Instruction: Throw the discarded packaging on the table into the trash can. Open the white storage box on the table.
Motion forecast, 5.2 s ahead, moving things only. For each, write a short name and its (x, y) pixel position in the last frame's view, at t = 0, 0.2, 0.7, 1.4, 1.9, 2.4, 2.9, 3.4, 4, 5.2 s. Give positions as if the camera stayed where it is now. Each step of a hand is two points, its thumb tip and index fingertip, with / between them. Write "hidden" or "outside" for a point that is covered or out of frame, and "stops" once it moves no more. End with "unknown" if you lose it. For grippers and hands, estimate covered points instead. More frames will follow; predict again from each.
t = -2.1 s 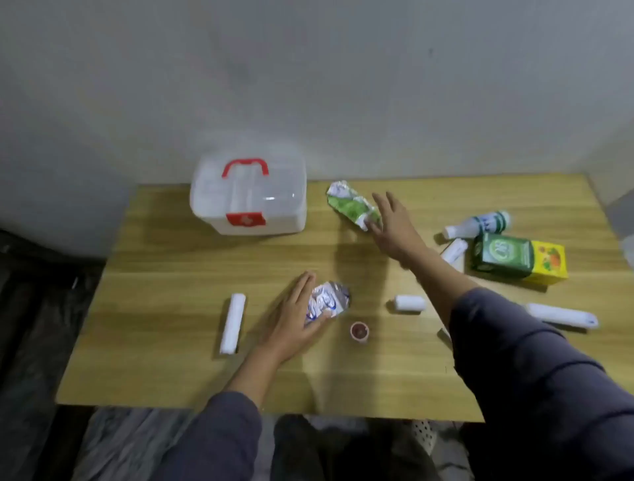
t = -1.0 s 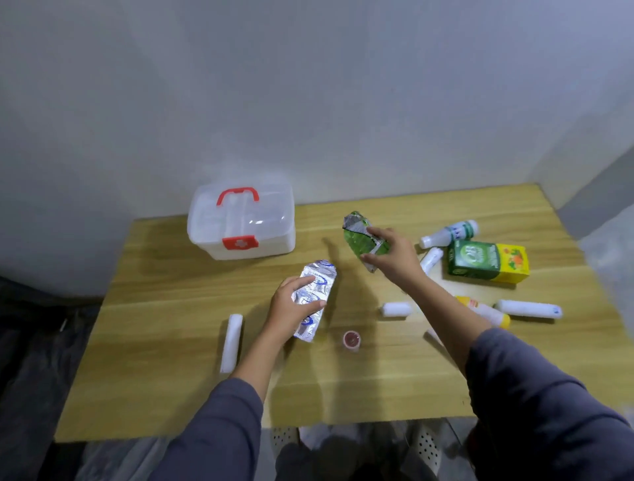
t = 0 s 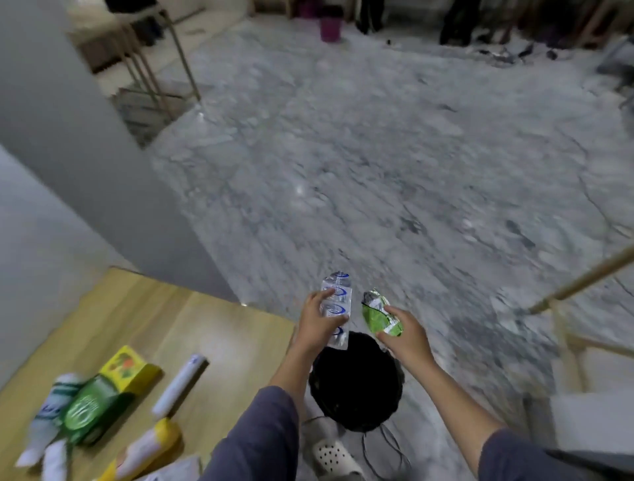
silver and blue foil wrapper: (337, 309) (365, 330) (348, 367) (373, 384) hidden hidden hidden hidden hidden hidden
green foil wrapper: (379, 315) (396, 349) (375, 372) (388, 393) hidden hidden hidden hidden hidden hidden
left hand: (345, 320)/(334, 296) (368, 339)/(360, 318) (351, 375)/(342, 354) (379, 324)/(360, 291) (155, 356)/(112, 313) outside unknown
right hand: (378, 335)/(383, 310) (393, 365)/(398, 343) (375, 382)/(381, 366) (397, 330)/(413, 306) (208, 318)/(214, 269) outside outside outside outside outside

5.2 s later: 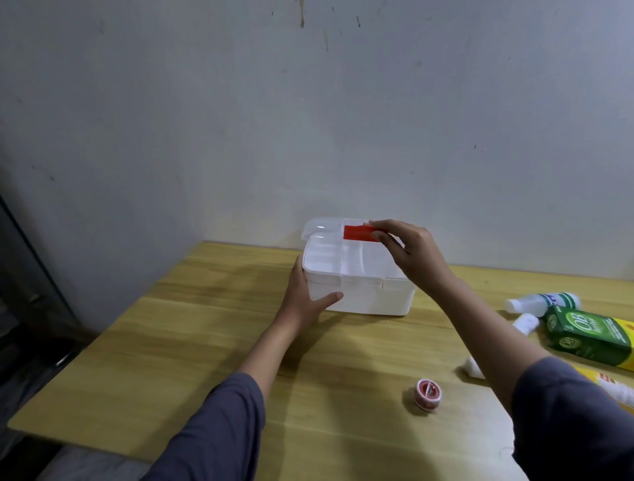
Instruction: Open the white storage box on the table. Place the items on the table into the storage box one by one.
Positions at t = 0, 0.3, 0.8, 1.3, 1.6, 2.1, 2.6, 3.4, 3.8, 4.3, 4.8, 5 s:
green and yellow medicine carton: (591, 336) (591, 336) (591, 336) (591, 336) (591, 336) (591, 336) (591, 336) (587, 327) (444, 246) (397, 256) (394, 264) (387, 269)
left hand: (347, 294)/(309, 255) (346, 254)/(312, 237) (343, 263)/(325, 245) (344, 264)/(323, 245) (350, 279)/(327, 245) (352, 283)/(328, 246) (355, 287)/(328, 248) (356, 284)/(322, 247) (337, 280)/(310, 246) (352, 286)/(326, 248) stops
right hand: (375, 233)/(368, 225) (377, 208)/(370, 206) (397, 170)/(393, 175) (419, 207)/(415, 202) (416, 222)/(413, 217) (415, 224)/(415, 213) (457, 235)/(459, 221) (554, 336)/(565, 299) (425, 257)/(435, 222) (377, 277)/(372, 245) (392, 270)/(393, 242) (377, 282)/(377, 256)

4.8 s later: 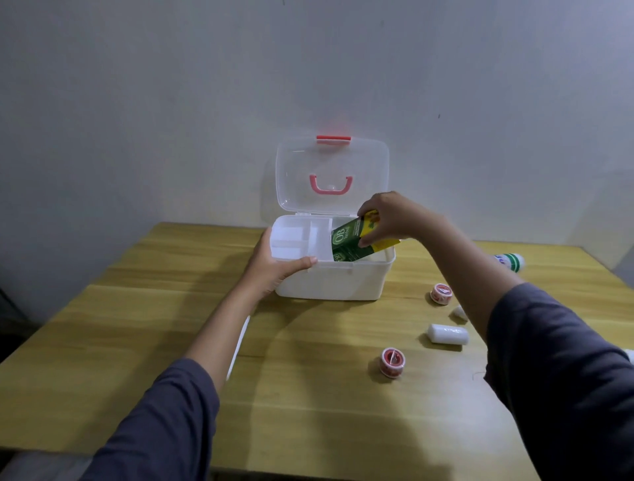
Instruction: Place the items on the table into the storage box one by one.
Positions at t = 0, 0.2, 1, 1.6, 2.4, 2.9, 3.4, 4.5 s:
green and yellow medicine carton: (361, 238) (353, 244) (344, 252) (348, 252) (348, 252) (348, 252) hidden hidden
flat clear plastic pack: hidden hidden hidden hidden (545, 391) (441, 248) (346, 239) (355, 246)
yellow bottle with white cap: (602, 362) (602, 362) (602, 362) (602, 362) (602, 362) (602, 362) (602, 362) (528, 434)
left hand: (318, 260)/(293, 227) (318, 261)/(292, 226) (317, 261)/(292, 228) (320, 260)/(286, 227) (314, 257)/(279, 241) (323, 262)/(290, 239) (319, 262)/(287, 225) (322, 259)/(291, 227)
right hand: (358, 244)/(359, 215) (343, 257)/(344, 230) (347, 261)/(338, 246) (361, 256)/(356, 238) (518, 394)/(528, 348) (423, 263)/(431, 229) (338, 259)/(334, 233) (473, 428)/(476, 381)

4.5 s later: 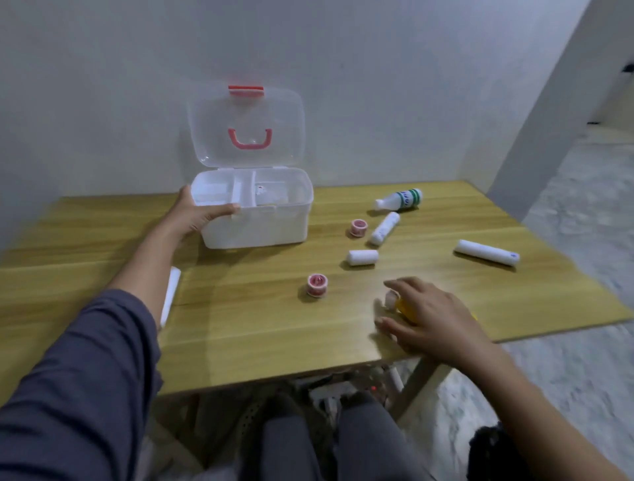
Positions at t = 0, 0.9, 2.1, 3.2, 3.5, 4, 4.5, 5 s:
yellow bottle with white cap: (416, 310) (355, 165) (264, 196) stops
white bottle with green label: (399, 200) (399, 200) (399, 200) (346, 154) (298, 155) (285, 191) stops
left hand: (244, 204)/(213, 183) (242, 206)/(209, 184) (240, 204)/(200, 185) stops
right hand: (378, 315)/(382, 284) (334, 161)/(337, 152) (347, 185)/(346, 173) (342, 142)/(347, 128) (295, 137)/(298, 122) (279, 192)/(282, 175) (285, 182)/(291, 176) (462, 233)/(470, 223)

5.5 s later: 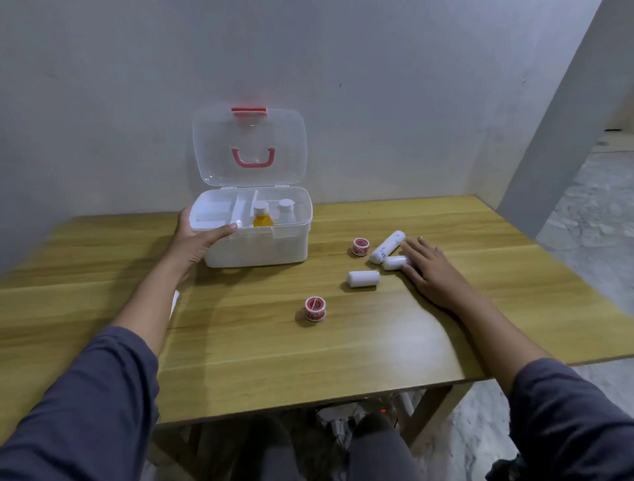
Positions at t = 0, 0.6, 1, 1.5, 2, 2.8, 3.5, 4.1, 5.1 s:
long white bandage roll with blue mark: (406, 263) (363, 239) (309, 154) (290, 167) (289, 177) (282, 181) (286, 179) (285, 186) (296, 197)
white wrapped bandage roll: (387, 247) (361, 231) (314, 138) (302, 156) (306, 170) (304, 187) (301, 215) hidden hidden
right hand: (403, 264)/(403, 243) (369, 241)/(374, 231) (315, 163)/(316, 161) (294, 168)/(295, 172) (292, 177)/(303, 181) (285, 186)/(302, 184) (286, 188)/(287, 171) (286, 197)/(286, 179) (291, 198)/(284, 191)

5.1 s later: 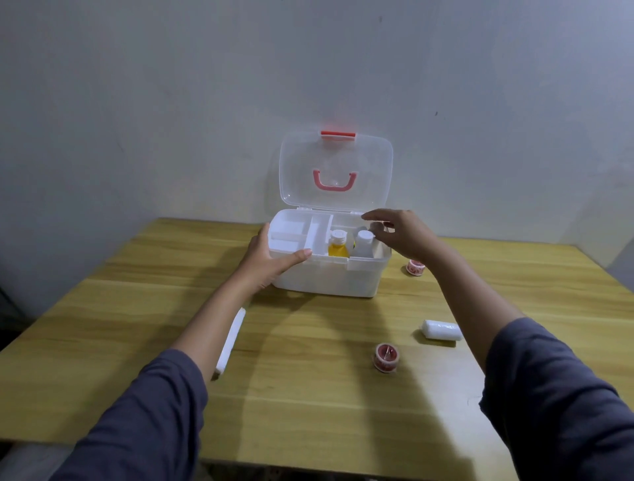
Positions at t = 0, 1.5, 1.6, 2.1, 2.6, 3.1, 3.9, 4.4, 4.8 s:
short white gauze roll: (442, 330) (287, 337) (272, 342) (233, 356) (298, 349) (326, 205) (319, 223) (293, 241) (290, 246)
long plain white gauze roll: (230, 341) (230, 341) (230, 341) (222, 340) (289, 342) (318, 197) (320, 237) (319, 243) (319, 247)
left hand: (311, 252)/(279, 222) (307, 251)/(284, 221) (309, 251)/(285, 220) (309, 250)/(288, 223) (312, 249)/(289, 222) (308, 257)/(289, 228) (314, 254)/(288, 225) (312, 254)/(288, 233) (317, 254)/(283, 225)
right hand: (370, 229)/(362, 220) (289, 340)/(271, 323) (277, 342)/(257, 323) (233, 357)/(211, 332) (292, 349)/(280, 328) (320, 211)/(317, 187) (322, 225)/(327, 229) (288, 249)/(291, 233) (296, 234)/(292, 223)

